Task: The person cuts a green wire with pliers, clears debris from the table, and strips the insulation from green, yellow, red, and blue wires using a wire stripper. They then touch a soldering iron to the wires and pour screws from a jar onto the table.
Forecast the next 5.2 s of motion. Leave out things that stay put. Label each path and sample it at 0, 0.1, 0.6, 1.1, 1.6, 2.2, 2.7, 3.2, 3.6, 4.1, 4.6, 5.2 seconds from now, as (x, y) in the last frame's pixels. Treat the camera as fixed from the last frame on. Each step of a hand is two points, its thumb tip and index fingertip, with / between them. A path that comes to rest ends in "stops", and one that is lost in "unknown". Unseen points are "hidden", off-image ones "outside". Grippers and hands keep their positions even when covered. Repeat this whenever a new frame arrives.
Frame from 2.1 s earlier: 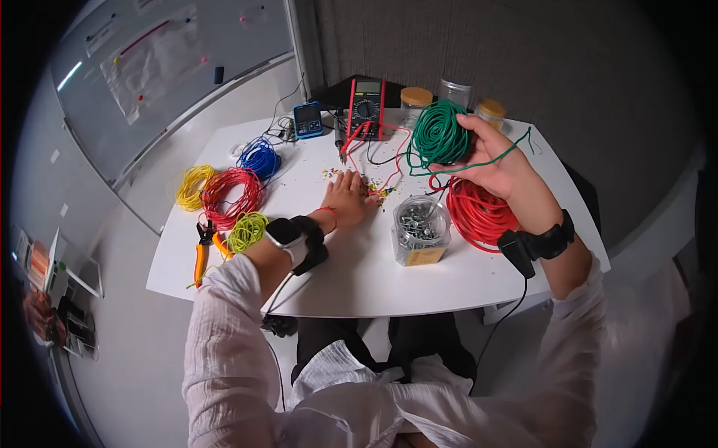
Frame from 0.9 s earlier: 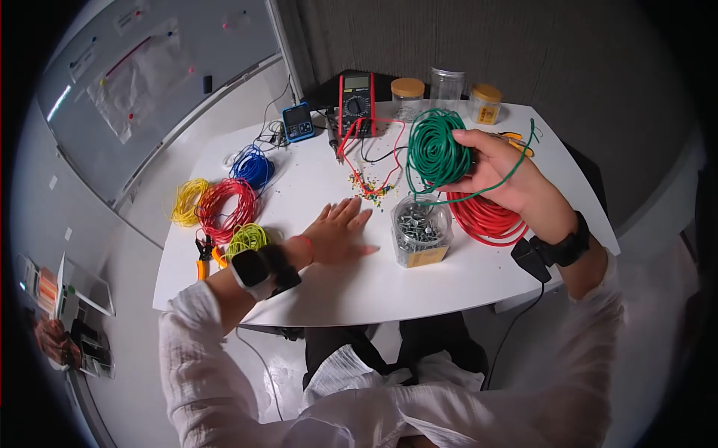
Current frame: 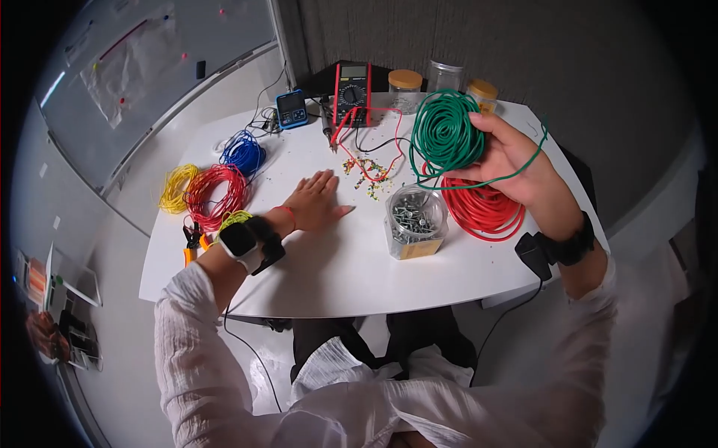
green wire coil: (448, 133) (446, 132) (452, 138) (447, 141) (447, 145) (444, 154) (443, 150) (431, 157) (452, 165) (459, 175) (473, 200) (482, 222)
left hand: (346, 209)/(331, 178) (362, 200)/(347, 168) (355, 231)/(356, 191) (380, 206)/(381, 180) (357, 207)/(361, 183) (376, 193)/(369, 169) (315, 232)/(302, 211) (306, 180)/(315, 161) (318, 180)/(331, 154) (316, 177)/(330, 150) (312, 189)/(307, 182) (313, 170)/(331, 151)
right hand: (474, 112)/(451, 115) (472, 113)/(449, 115) (479, 120)/(452, 123) (474, 125)/(448, 126) (473, 131)/(446, 131) (472, 138)/(445, 137) (472, 136)/(444, 136) (458, 141)/(430, 142) (481, 154)/(449, 151) (489, 165)/(456, 161) (509, 193)/(473, 188) (516, 217)/(485, 210)

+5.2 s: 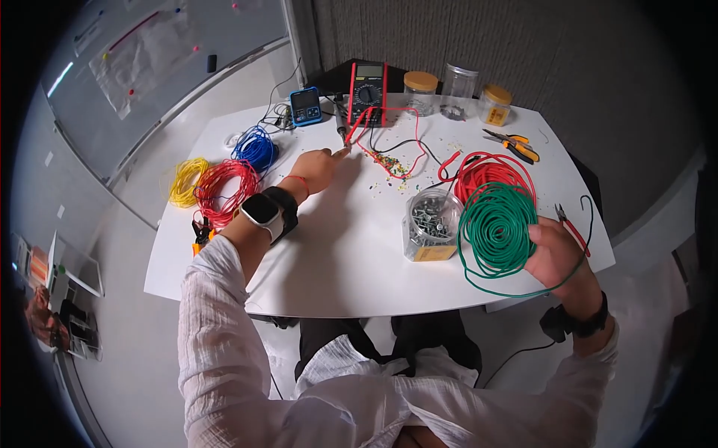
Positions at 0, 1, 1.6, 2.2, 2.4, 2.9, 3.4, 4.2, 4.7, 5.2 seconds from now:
green wire coil: (498, 228) (493, 236) (495, 242) (494, 244) (493, 259) (488, 294) (494, 311) (483, 321) (478, 325) (471, 327)
left hand: (327, 169)/(345, 151) (329, 170)/(347, 154) (330, 165)/(345, 152) (331, 164)/(344, 157) (332, 164)/(344, 158) (334, 152)/(332, 151) (341, 153)/(329, 154) (333, 159)/(321, 159) (337, 157)/(326, 157) (330, 163)/(324, 161)
right hand: (532, 226)/(501, 217) (523, 232)/(494, 223) (527, 238)/(497, 228) (525, 239)/(497, 231) unknown

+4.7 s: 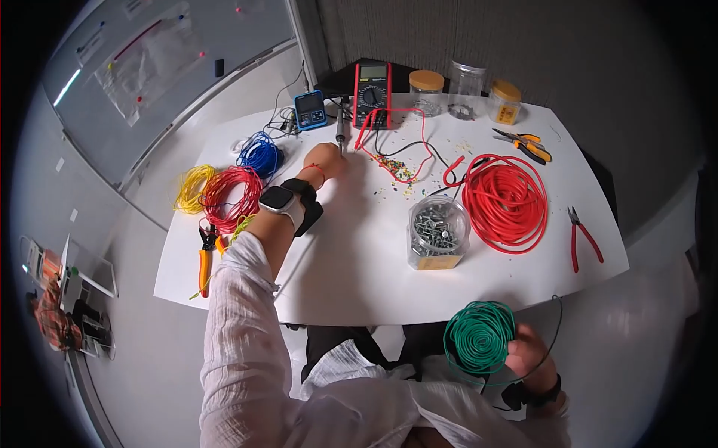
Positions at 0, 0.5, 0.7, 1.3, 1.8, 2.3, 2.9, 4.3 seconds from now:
green wire coil: (480, 337) (474, 339) (471, 340) (501, 323) hidden hidden hidden hidden
bundled black probe cable: (284, 123) (284, 123) (284, 123) (284, 123) (284, 123) (286, 120) (284, 124) (259, 122)
left hand: (342, 161)/(332, 161) (335, 167)/(329, 165) (336, 167)/(332, 167) (257, 126)/(256, 130) (265, 132)/(276, 131) (278, 124)/(276, 122) (274, 129)/(270, 130) (242, 108)/(247, 106)

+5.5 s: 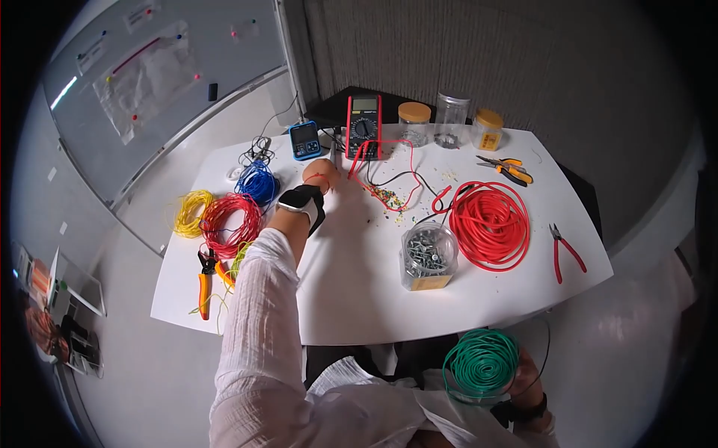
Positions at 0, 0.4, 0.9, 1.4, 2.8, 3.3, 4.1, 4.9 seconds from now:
green wire coil: (484, 363) (481, 359) (480, 365) (477, 363) (469, 360) (472, 358) (481, 346) (498, 325)
gray soldering iron: (334, 151) (315, 134) (311, 110) (312, 129) (243, 52) (283, 36) (285, 23) (295, 17)
left hand: (335, 174)/(329, 178) (320, 145)/(313, 160) (310, 122)/(306, 138) (307, 145)/(299, 164) (246, 64)/(251, 83) (289, 50)/(290, 67) (290, 38)/(288, 60) (309, 27)/(309, 39)
right hand: (515, 373)/(495, 343) (510, 367)/(495, 343) (511, 380)/(498, 351) (508, 380)/(502, 350) (495, 370)/(478, 338) (504, 368)/(487, 343) (508, 351)/(487, 327) (527, 333)/(509, 314)

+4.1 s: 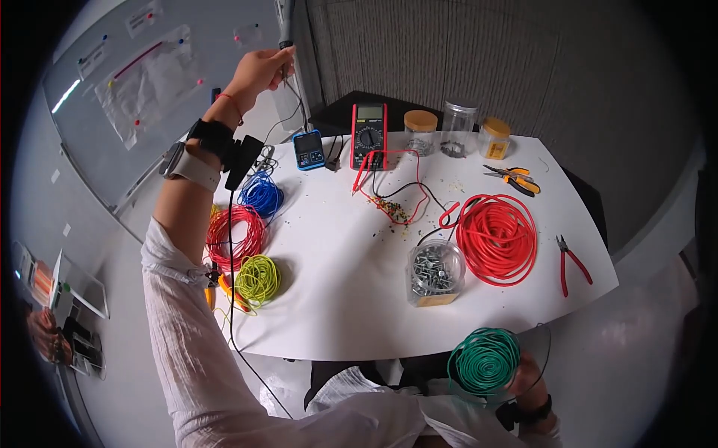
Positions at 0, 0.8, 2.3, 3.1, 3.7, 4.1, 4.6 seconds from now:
green wire coil: (486, 362) (503, 341) (489, 376) (479, 377) (430, 377) (381, 344) (351, 310)
gray soldering iron: (286, 30) (295, 23) (341, 177) stops
left hand: (291, 46)/(289, 69) (312, 34)/(312, 46) (331, 204)/(322, 211) (325, 207)/(317, 219) (318, 222)/(319, 214) (305, 214)/(295, 221) (255, 312)/(246, 310)
right hand: (512, 368)/(492, 343) (532, 350)/(515, 330) (514, 388)/(502, 364) (511, 388)/(486, 359) (461, 382)/(434, 364) (395, 353)/(379, 342) (347, 316)/(352, 316)

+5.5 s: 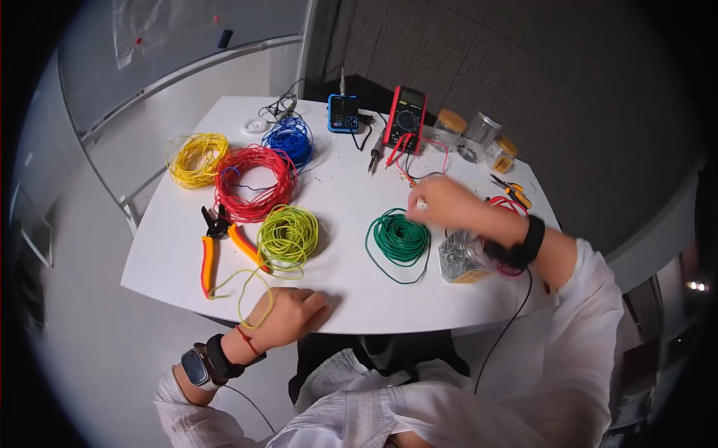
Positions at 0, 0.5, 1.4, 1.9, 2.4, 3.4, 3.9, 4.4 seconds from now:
red test probe with lead: (395, 152) (396, 142) (398, 120) (395, 147) (394, 169) (407, 160) (427, 131) (412, 146)
red digital multimeter: (405, 119) (405, 119) (405, 119) (405, 119) (406, 118) (413, 97) (459, 62) (404, 105)
right hand: (411, 218)/(417, 211) (398, 160)/(394, 159) (400, 118)/(398, 115) (397, 144)/(393, 141) (409, 140)/(416, 123) (390, 120)/(427, 107) (428, 77)/(467, 77) (399, 129)/(424, 98)

